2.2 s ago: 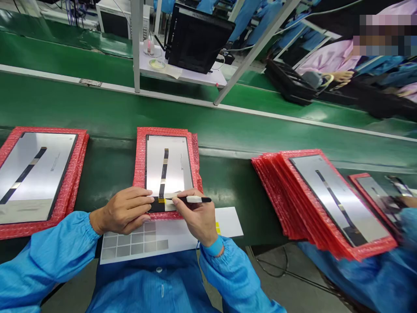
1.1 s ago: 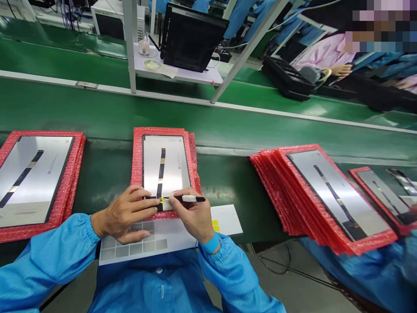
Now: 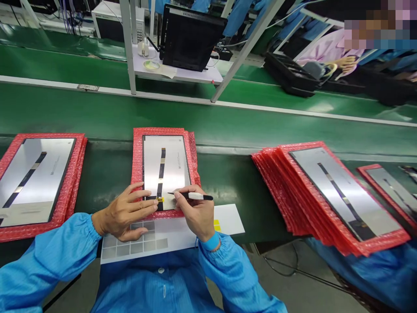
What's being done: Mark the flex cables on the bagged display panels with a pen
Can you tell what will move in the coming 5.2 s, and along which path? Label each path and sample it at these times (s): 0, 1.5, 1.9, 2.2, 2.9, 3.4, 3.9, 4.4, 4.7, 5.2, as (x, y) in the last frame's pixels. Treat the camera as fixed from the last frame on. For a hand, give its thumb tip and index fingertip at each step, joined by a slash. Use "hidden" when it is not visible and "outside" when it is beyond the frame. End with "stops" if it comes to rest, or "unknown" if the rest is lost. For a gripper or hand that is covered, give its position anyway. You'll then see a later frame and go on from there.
black pen-like tweezers with white grip: (193, 196) (188, 243) (191, 245) (192, 248) (207, 237) (196, 197) (190, 193) stops
small grey sticker: hidden hidden hidden hidden (171, 238) (164, 204) (160, 200) stops
left hand: (145, 226)/(159, 207) (144, 274)/(166, 251) (141, 275)/(166, 250) (140, 275)/(167, 251) (143, 274)/(165, 255) (146, 216)/(153, 209) (144, 215)/(153, 211) (144, 216)/(154, 212) (143, 226)/(156, 211) (145, 225)/(156, 211)
right hand: (176, 191)/(179, 194) (175, 243)/(174, 241) (176, 245)/(175, 243) (177, 249)/(177, 244) (189, 237)/(189, 237) (178, 200)/(184, 199) (173, 194)/(179, 195) stops

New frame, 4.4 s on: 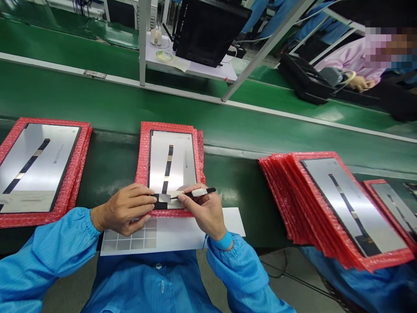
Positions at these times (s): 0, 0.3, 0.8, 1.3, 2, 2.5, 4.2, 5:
black pen-like tweezers with white grip: (196, 193) (196, 192) (195, 193) (194, 192) (194, 193) (203, 191) hidden (206, 192)
left hand: (148, 213)/(158, 210) (146, 223)/(161, 209) (148, 222)/(161, 209) (150, 221)/(162, 209) (154, 230)/(170, 204) (156, 230)/(172, 199) (147, 222)/(160, 203) (148, 230)/(162, 193)
right hand: (178, 194)/(184, 194) (179, 194)/(185, 194) (178, 193)/(184, 194) (178, 193)/(183, 195) (179, 193)/(184, 195) (186, 188)/(192, 192) unknown

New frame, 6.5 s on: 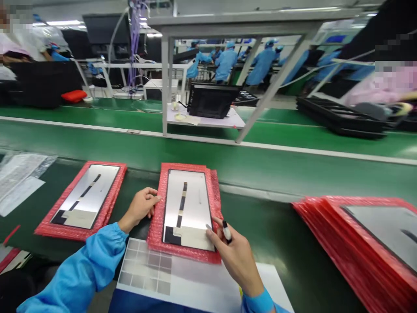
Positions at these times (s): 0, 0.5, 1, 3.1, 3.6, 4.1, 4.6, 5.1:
black pen-like tweezers with white grip: (226, 231) (232, 227) (229, 233) hidden hidden (279, 265) (305, 289) (295, 292)
display panel on red bubble bag: (187, 207) (186, 209) (185, 209) (75, 195) (84, 196) (85, 195) (141, 189) (141, 189)
white sheet of grey stickers: (175, 276) (175, 276) (175, 276) (175, 276) (175, 276) (175, 276) (175, 281) (161, 275)
white sheet of yellow stickers: (267, 285) (267, 285) (267, 285) (267, 285) (267, 285) (267, 285) (267, 285) (254, 285)
left hand: (162, 197)/(157, 195) (166, 197)/(159, 202) (165, 200)/(160, 205) (64, 193)/(72, 186) (74, 193)/(68, 191) (91, 201)/(86, 190) (150, 272)/(160, 270) (154, 298)/(173, 284)
right hand: (209, 228)/(209, 224) (209, 225)/(209, 219) (207, 228)/(225, 245) unknown

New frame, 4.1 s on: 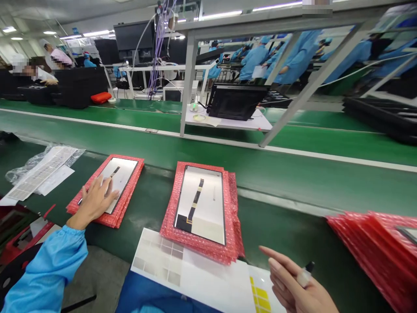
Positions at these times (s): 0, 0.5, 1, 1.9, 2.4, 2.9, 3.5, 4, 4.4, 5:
black pen-like tweezers with white grip: (304, 277) (336, 308) (322, 310) (301, 312) outside (289, 311) (286, 312) (284, 310) (285, 311) outside
white sheet of grey stickers: (184, 270) (188, 274) (177, 269) (169, 254) stops
white sheet of yellow stickers: (266, 291) (266, 291) (263, 292) (258, 294) (259, 284) stops
left hand: (114, 190)/(109, 180) (164, 259)/(173, 258) (165, 286)/(184, 276) outside outside/(236, 302) outside/(247, 299) outside/(248, 299) stops
right hand: (270, 254)/(258, 248) (294, 272)/(281, 268) unknown

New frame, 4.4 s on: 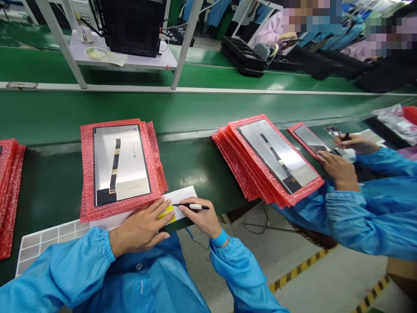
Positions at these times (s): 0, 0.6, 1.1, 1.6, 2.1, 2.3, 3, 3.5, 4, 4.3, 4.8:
black pen-like tweezers with white grip: (193, 206) (199, 204) (175, 191) (138, 185) (137, 181) (137, 181) (138, 181) (137, 181) (141, 179) (142, 179) (185, 190)
white sheet of grey stickers: (90, 230) (90, 230) (90, 230) (90, 230) (90, 230) (90, 230) (90, 230) (90, 230) (90, 230) (90, 230) (87, 243)
small yellow sticker: hidden (172, 208) (142, 192) (111, 191) stops
left hand: (166, 234)/(174, 214) (166, 234)/(173, 213) (129, 229)/(136, 221) (97, 212)/(104, 204) (98, 211)/(103, 203) (98, 210)/(103, 203) (100, 217)/(110, 200) (103, 223)/(115, 197) (111, 223)/(121, 196) (107, 219)/(120, 196) (76, 261)/(87, 244)
right hand: (180, 206)/(179, 205) (184, 205)/(184, 205) (155, 190)/(159, 191) (120, 186)/(124, 187) (120, 184)/(126, 184) (121, 183)/(126, 184) (121, 183)/(126, 184) (122, 183)/(126, 185) (124, 178)/(128, 181) (124, 178)/(129, 180) (168, 183)/(173, 184)

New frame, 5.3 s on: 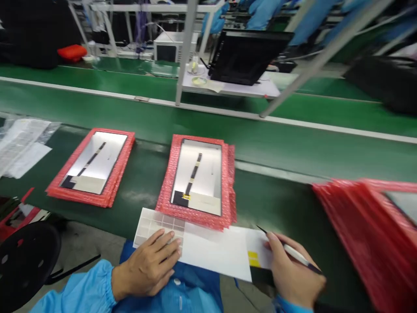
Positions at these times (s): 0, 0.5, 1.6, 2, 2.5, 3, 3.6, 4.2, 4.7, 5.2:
black pen-like tweezers with white grip: (292, 252) (238, 254) (220, 240) (220, 240) (220, 242) (220, 244) (219, 243) (248, 243) (224, 219) (220, 214)
white sheet of grey stickers: (186, 243) (192, 246) (196, 248) stops
small grey sticker: hidden hidden hidden hidden (193, 231) (193, 231) (192, 232) (205, 222) (191, 198) (188, 197)
left hand: (171, 270)/(182, 253) (180, 251)/(187, 237) (191, 261)/(196, 238) (191, 260)/(196, 238) (188, 264)/(196, 238) (187, 267)/(196, 238) (188, 267)/(197, 238) (185, 260)/(194, 242) (175, 206)/(182, 202) (175, 206)/(183, 200)
right hand: (271, 234)/(274, 237) (222, 243)/(222, 243) (206, 232)/(206, 232) (206, 231)/(206, 232) (205, 234)/(206, 235) (205, 237)/(206, 237) (204, 236)/(205, 236) (225, 228)/(228, 233) (209, 208)/(210, 210) (205, 205)/(206, 206)

